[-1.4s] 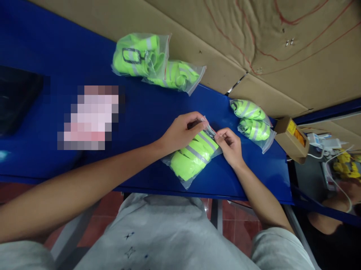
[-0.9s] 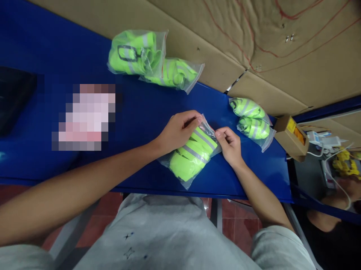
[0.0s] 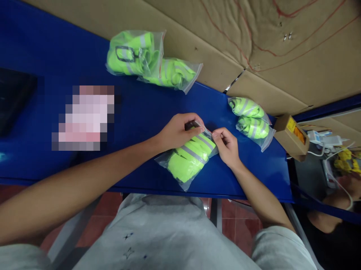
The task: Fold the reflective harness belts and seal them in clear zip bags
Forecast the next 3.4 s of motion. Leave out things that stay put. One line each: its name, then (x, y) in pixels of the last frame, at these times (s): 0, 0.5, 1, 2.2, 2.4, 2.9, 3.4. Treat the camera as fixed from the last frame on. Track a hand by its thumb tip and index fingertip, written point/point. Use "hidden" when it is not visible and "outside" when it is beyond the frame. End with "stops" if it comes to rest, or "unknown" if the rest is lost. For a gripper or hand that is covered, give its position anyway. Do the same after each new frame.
clear zip bag with folded neon reflective belt: (190, 157) (190, 159) (188, 161) (191, 93) (200, 105) (206, 109) (204, 96)
left hand: (204, 129)/(202, 130) (208, 137)/(206, 136) (206, 137)/(206, 137) (195, 106)/(187, 73) (197, 118)/(189, 84) (197, 123)/(200, 100) (180, 143)/(185, 126)
right hand: (214, 133)/(213, 139) (213, 135)/(211, 140) (207, 141)/(208, 142) (244, 117)/(226, 113) (252, 117)/(223, 112) (210, 146)/(201, 132) (198, 118)/(198, 118)

